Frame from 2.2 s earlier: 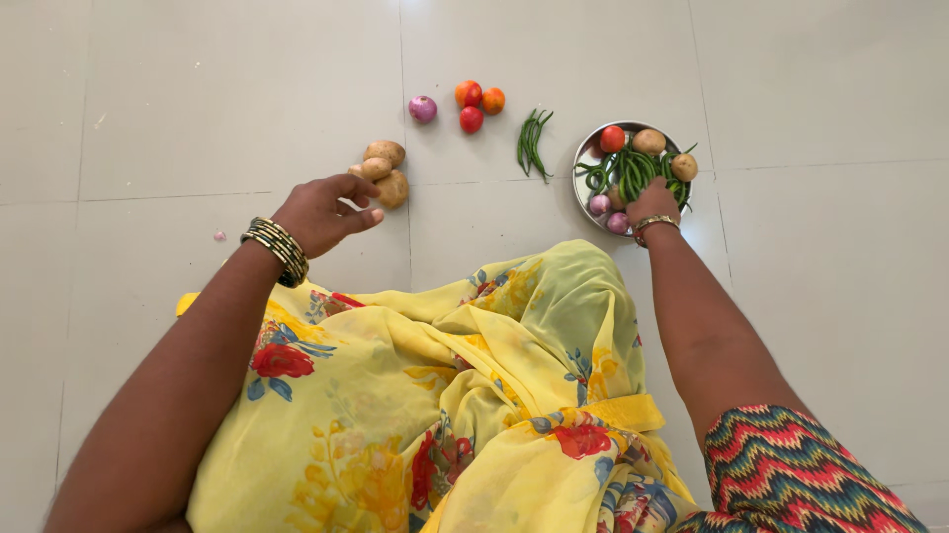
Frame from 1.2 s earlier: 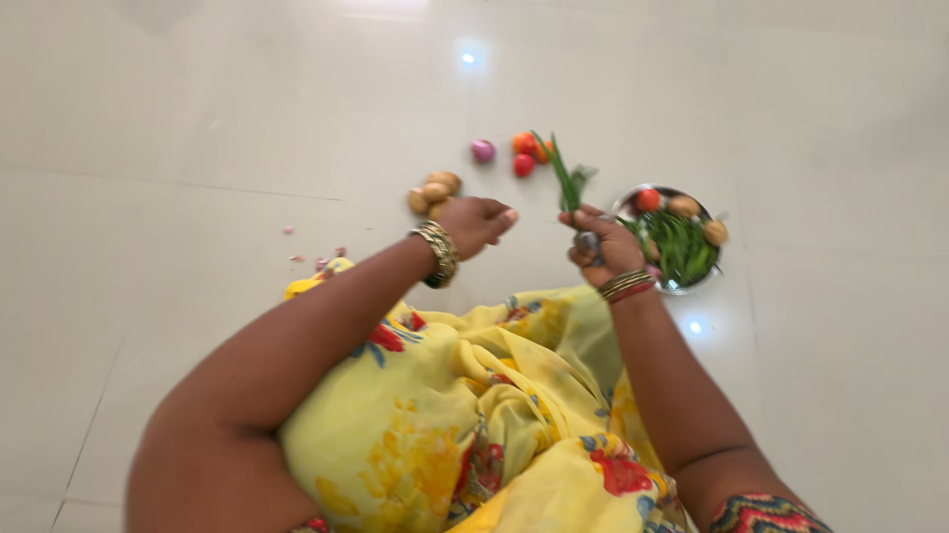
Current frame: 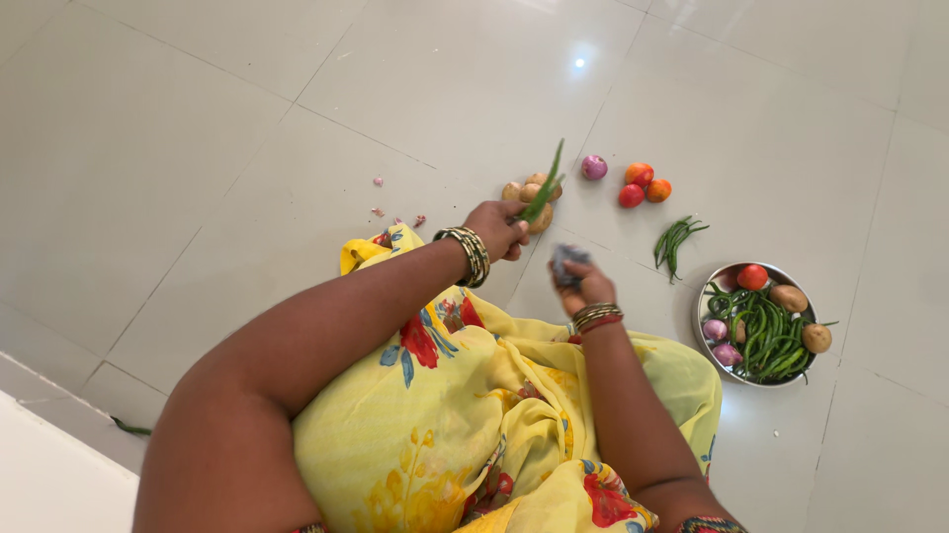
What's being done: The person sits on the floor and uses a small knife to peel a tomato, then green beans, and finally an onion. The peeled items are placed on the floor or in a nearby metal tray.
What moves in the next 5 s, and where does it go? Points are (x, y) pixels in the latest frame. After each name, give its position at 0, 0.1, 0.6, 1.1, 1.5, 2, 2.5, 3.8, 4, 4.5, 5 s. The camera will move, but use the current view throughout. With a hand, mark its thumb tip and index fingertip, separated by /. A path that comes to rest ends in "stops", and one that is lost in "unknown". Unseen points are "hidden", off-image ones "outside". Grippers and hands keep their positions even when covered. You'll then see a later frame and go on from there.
small bunch of green chilies: (546, 190) (556, 197) (570, 235) (566, 237) (561, 243) (568, 244) (575, 245) (575, 251) (575, 250) (574, 249) (569, 255)
small grey cloth: (568, 265) (540, 271) (587, 232) (580, 238) (551, 252) (571, 244) (575, 248) (564, 254) (591, 243) (576, 250) (552, 258)
left hand: (525, 223)/(533, 211) (530, 230)/(533, 216) (536, 248)/(531, 249) (537, 245)/(525, 243) (537, 246)/(526, 244) (538, 249)/(527, 246) (542, 247)/(530, 249) (542, 258)/(531, 274) unknown
right hand: (570, 265)/(571, 249) (541, 270)/(541, 260) (590, 241)/(586, 225) (580, 249)/(576, 222) (547, 260)/(544, 239) (574, 249)/(572, 230) (577, 250)/(575, 232) (566, 254)/(560, 240) (595, 243)/(592, 228) (581, 250)/(577, 235) (553, 257)/(547, 246)

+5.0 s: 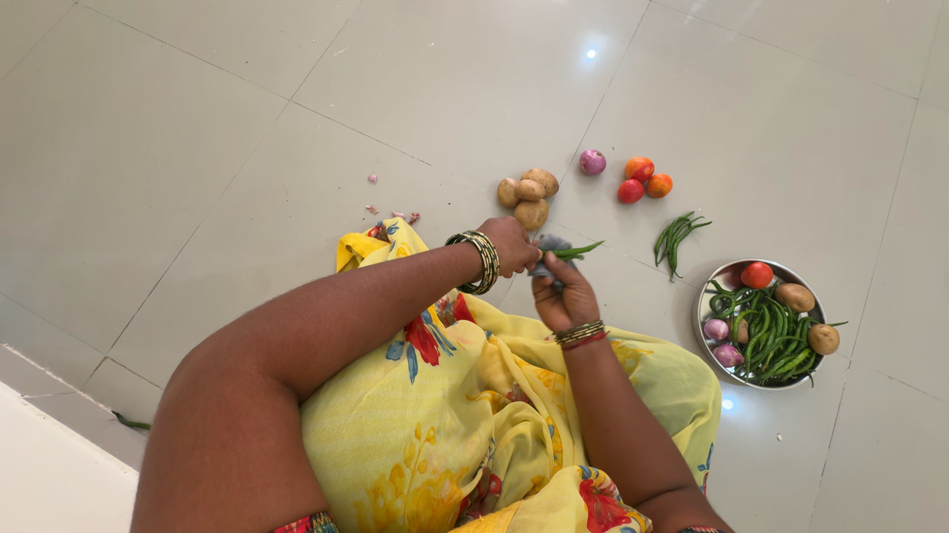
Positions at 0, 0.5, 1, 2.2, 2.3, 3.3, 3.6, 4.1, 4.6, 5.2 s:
small grey cloth: (552, 256) (555, 254) (579, 245) (599, 239) (584, 242) (574, 245) (585, 242) (601, 239) (573, 246) (557, 249)
right hand: (553, 255)/(546, 244) (558, 254)/(554, 241) (583, 242)/(581, 229) (605, 237)/(603, 225) (588, 241)/(586, 226) (579, 245)/(577, 230) (588, 241)/(587, 226) (606, 238)/(605, 225) (575, 245)/(573, 230) (557, 251)/(552, 236)

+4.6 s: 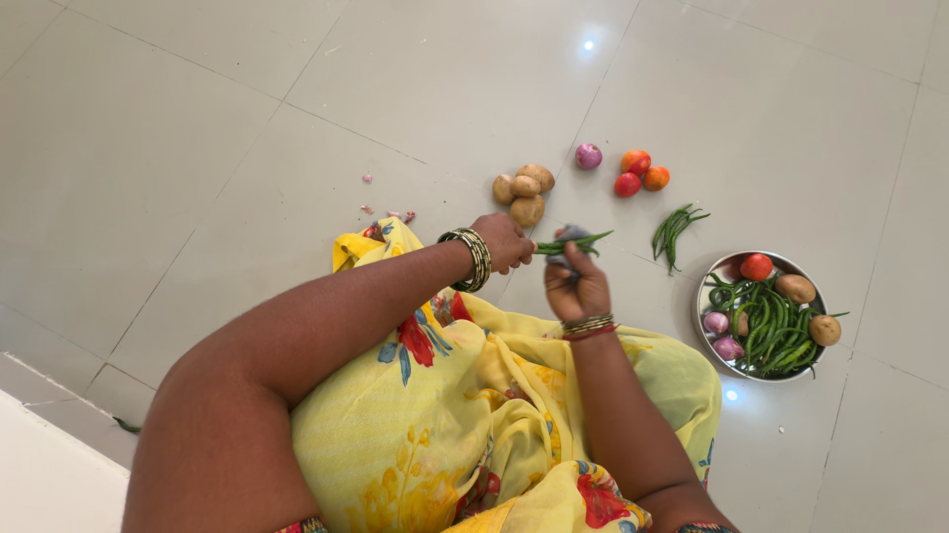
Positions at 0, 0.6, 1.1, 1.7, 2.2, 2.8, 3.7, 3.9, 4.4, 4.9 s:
small bunch of green chilies: (569, 246) (567, 248) (564, 250) (566, 248) (567, 241) (568, 241) (567, 217) (561, 237) (566, 245) (574, 243)
small grey cloth: (571, 246) (555, 249) (555, 251) (561, 251) (594, 238) (598, 238) (538, 257) (541, 258) (540, 257) (580, 243)
left hand: (536, 248)/(525, 264) (534, 251)/(523, 265) (533, 249)/(522, 265) (533, 250)/(523, 266) (534, 247)/(521, 264) (534, 248)/(523, 264) (532, 224)/(519, 224) (529, 238)/(516, 234) (524, 251)/(518, 243) (522, 250)/(517, 250)
right hand: (573, 245)/(571, 229) (555, 251)/(549, 236) (559, 249)/(554, 236) (565, 247)/(563, 233) (596, 237)/(595, 225) (593, 237)/(593, 226) (536, 260)/(531, 258) (547, 254)/(537, 244) (542, 252)/(534, 246) (576, 241)/(570, 229)

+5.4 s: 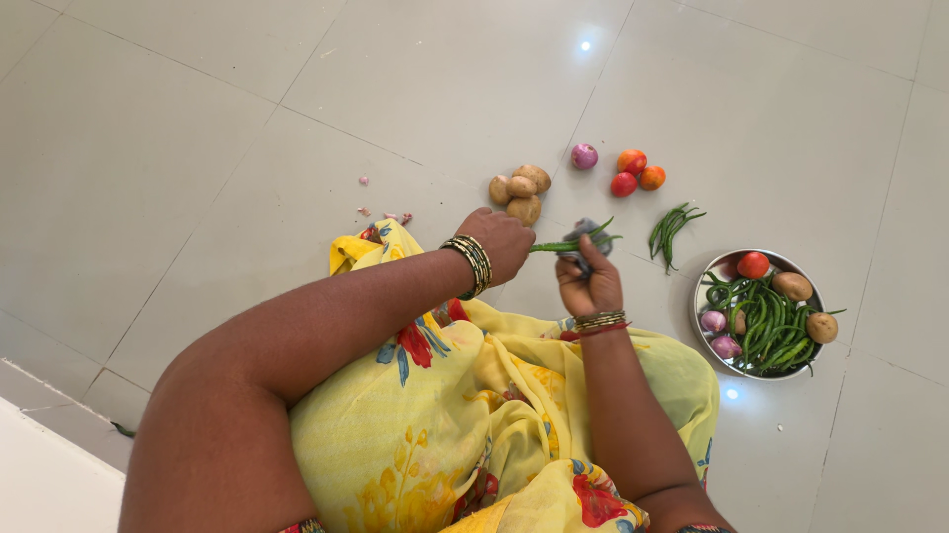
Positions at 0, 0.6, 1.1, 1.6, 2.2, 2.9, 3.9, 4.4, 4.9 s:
small bunch of green chilies: (572, 244) (572, 248) (572, 256) (571, 243) (574, 246) (571, 230) (706, 241) (689, 229) hidden
small grey cloth: (589, 243) (567, 248) (554, 253) (604, 243) (606, 248) (600, 223) (736, 224) (724, 218) (737, 219)
left hand: (514, 251)/(514, 254) (515, 254)/(516, 255) (515, 256)/(516, 257) (516, 254)/(514, 255) (517, 255)/(516, 256) (531, 251)/(518, 246) (484, 231)/(467, 229) (480, 232)/(462, 231) (440, 216)/(423, 203)
right hand: (585, 238)/(582, 227) (564, 245)/(560, 234) (551, 249)/(547, 239) (594, 239)/(594, 229) (595, 243)/(595, 233) (587, 226)/(584, 212) (712, 228)/(722, 229) (704, 219)/(711, 220) (735, 220)/(745, 216)

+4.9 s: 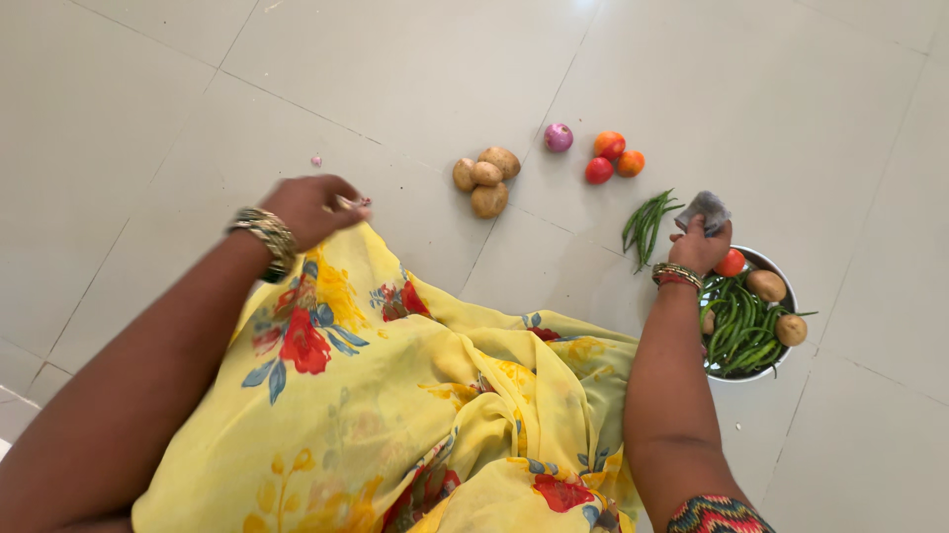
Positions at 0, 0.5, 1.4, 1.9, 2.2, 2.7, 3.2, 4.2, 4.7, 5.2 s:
small grey cloth: (704, 212) (804, 448) outside (686, 531) (692, 531) outside outside outside hidden hidden
left hand: (364, 217)/(349, 201) (165, 343)/(198, 352) (31, 375)/(86, 371) (73, 349)/(124, 346) (90, 314)/(137, 313) (66, 265)/(112, 264) (303, 301)/(304, 303) (351, 313)/(350, 313) (267, 202)/(269, 190) (501, 341)/(464, 329)
right hand: (701, 213)/(713, 209) (805, 446)/(821, 448) outside/(718, 514) outside/(704, 510) outside/(710, 511) outside/(711, 518) outside/(691, 518) (669, 524)/(693, 504) (607, 492)/(643, 479) (592, 485)/(617, 472)

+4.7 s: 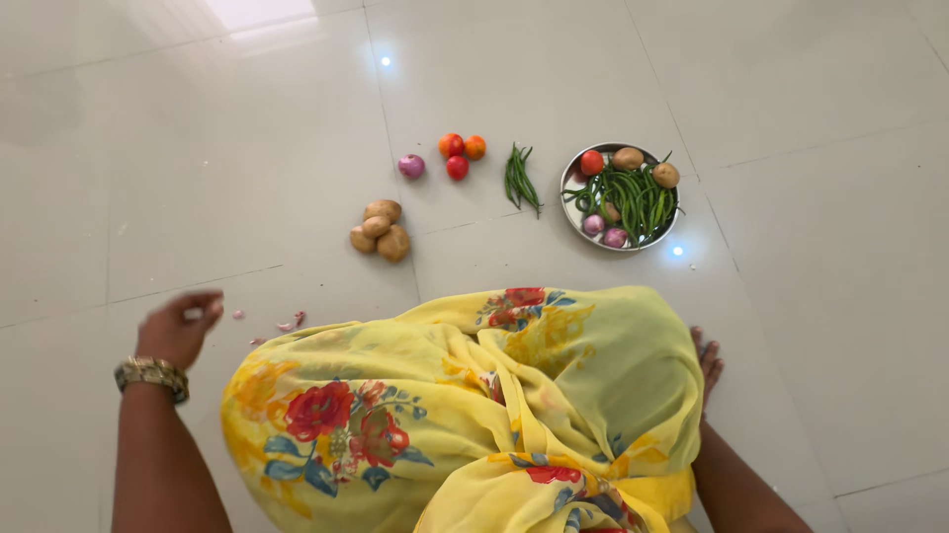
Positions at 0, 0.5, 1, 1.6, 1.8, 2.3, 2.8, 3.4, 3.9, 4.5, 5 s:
small grey cloth: hidden hidden hidden hidden (697, 287) (586, 199) (565, 219) (558, 198) (461, 242) (460, 237) (449, 231)
small purple onion: (593, 225) (593, 225) (593, 225) (593, 225) (593, 225) (593, 225) hidden hidden (447, 247) (442, 239) (443, 237)
left hand: (221, 308)/(216, 299) (488, 296)/(455, 311) (502, 314)/(475, 320) (472, 306)/(457, 300) (423, 277)/(411, 269) (319, 220)/(317, 223) (346, 224)/(342, 228) (389, 227)/(386, 230) (453, 249)/(448, 232) (442, 232)/(443, 230) (439, 231)/(440, 231)
right hand: (646, 355)/(663, 325) (629, 354)/(640, 331) (618, 347)/(623, 335) (646, 334)/(645, 334) (703, 279)/(696, 280) (581, 206)/(592, 199) (556, 231)/(577, 217) (538, 204)/(559, 199) (446, 231)/(449, 239) (467, 238)/(463, 223) (455, 238)/(447, 224)

